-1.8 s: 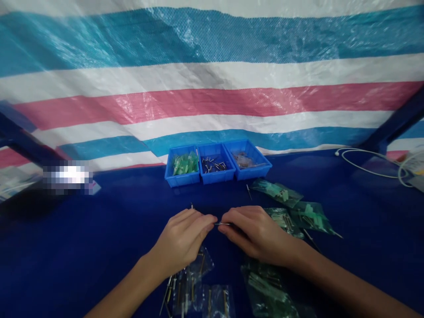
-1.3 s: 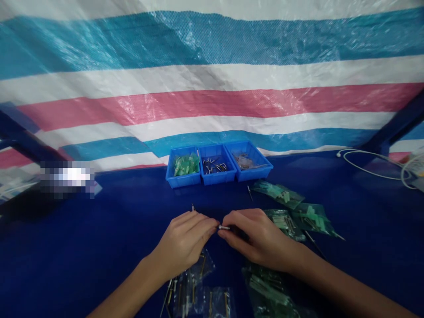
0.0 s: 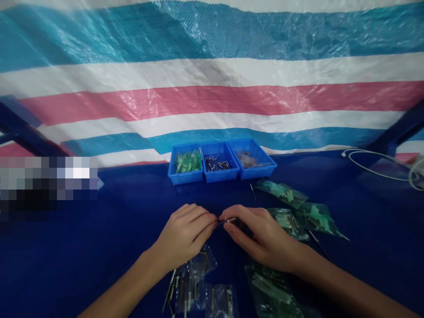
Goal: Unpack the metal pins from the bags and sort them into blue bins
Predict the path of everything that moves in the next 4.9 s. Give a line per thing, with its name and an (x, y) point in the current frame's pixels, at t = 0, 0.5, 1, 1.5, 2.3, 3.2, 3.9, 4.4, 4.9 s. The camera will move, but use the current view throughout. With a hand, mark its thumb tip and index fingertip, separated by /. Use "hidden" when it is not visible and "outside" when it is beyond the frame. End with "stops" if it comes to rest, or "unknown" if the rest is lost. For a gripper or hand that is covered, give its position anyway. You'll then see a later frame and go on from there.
thin silver metal pin with a thicker end: (227, 221) (227, 224) (225, 229) (225, 229) (224, 220) (222, 222) (225, 201) (241, 178) (247, 167)
right hand: (228, 225)/(222, 224) (227, 227)/(227, 235) (224, 231)/(221, 235) (225, 233)/(223, 238) (227, 224)/(218, 223) (225, 226)/(218, 220) (239, 206)/(226, 201) (253, 181)/(248, 181) (253, 170)/(249, 169)

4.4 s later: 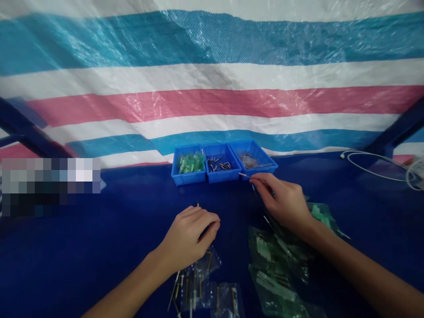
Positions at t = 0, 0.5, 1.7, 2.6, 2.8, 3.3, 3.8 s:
thin silver metal pin with a thicker end: (246, 176) (250, 166) (241, 171) (236, 203) stops
right hand: (256, 181)/(251, 180) (256, 170)/(252, 169) (246, 172)/(241, 170) (242, 187)/(236, 188) (243, 187)/(237, 189) (240, 202)/(241, 207) (240, 203)/(241, 207)

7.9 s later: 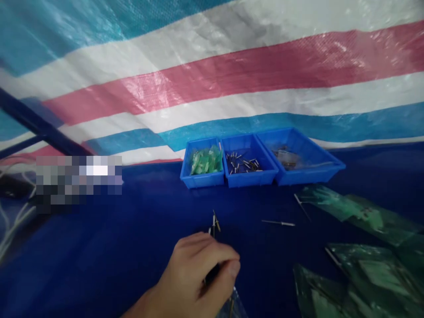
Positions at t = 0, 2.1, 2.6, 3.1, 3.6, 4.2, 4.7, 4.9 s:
long thin metal pin: (209, 232) (209, 232) (209, 232) (209, 232) (209, 232) (207, 245) (270, 218) (269, 218)
left hand: (230, 261)/(241, 271) (249, 299)/(251, 294) (251, 267)/(247, 269) (260, 231)/(261, 242) (199, 195)/(201, 196) (218, 217)/(223, 222) (263, 216)/(267, 222) (266, 217)/(266, 225)

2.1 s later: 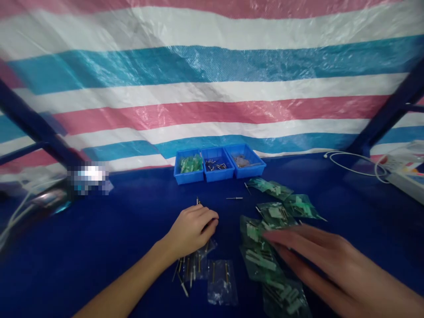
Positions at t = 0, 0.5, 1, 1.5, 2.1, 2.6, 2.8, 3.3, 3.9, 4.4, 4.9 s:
long thin metal pin: (196, 205) (196, 205) (196, 205) (196, 205) (194, 209) (226, 186) (226, 188) (227, 188) (227, 183) stops
left hand: (215, 221)/(217, 224) (217, 210)/(216, 216) (222, 196)/(224, 203) (190, 180)/(191, 182) (200, 196)/(204, 200) (224, 188)/(226, 192) (226, 190)/(226, 195) (225, 188)/(222, 195) (222, 185)/(223, 192) (222, 185)/(222, 195) (222, 185)/(221, 196)

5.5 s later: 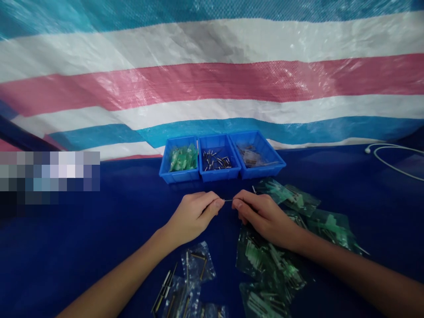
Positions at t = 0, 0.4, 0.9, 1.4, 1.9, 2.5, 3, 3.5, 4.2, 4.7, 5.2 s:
left hand: (222, 200)/(219, 214) (223, 201)/(220, 215) (222, 201)/(220, 213) (223, 201)/(221, 213) (224, 203)/(220, 215) (224, 203)/(222, 213) (226, 205)/(221, 215) (220, 168)/(216, 170) (173, 214)/(185, 215) (175, 215)/(184, 215) (175, 214)/(180, 219)

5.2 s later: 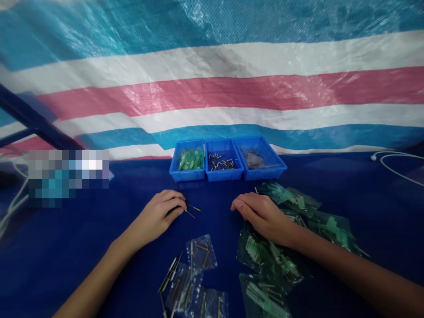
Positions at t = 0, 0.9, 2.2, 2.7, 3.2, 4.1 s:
slim silver metal pin: (189, 213) (233, 200) (230, 204) (226, 197) (229, 202) (229, 197)
left hand: (183, 206)/(186, 212) (227, 195)/(232, 202) (229, 201)/(211, 213) (224, 199)/(224, 197) (225, 198)/(222, 205) (223, 197)/(223, 202)

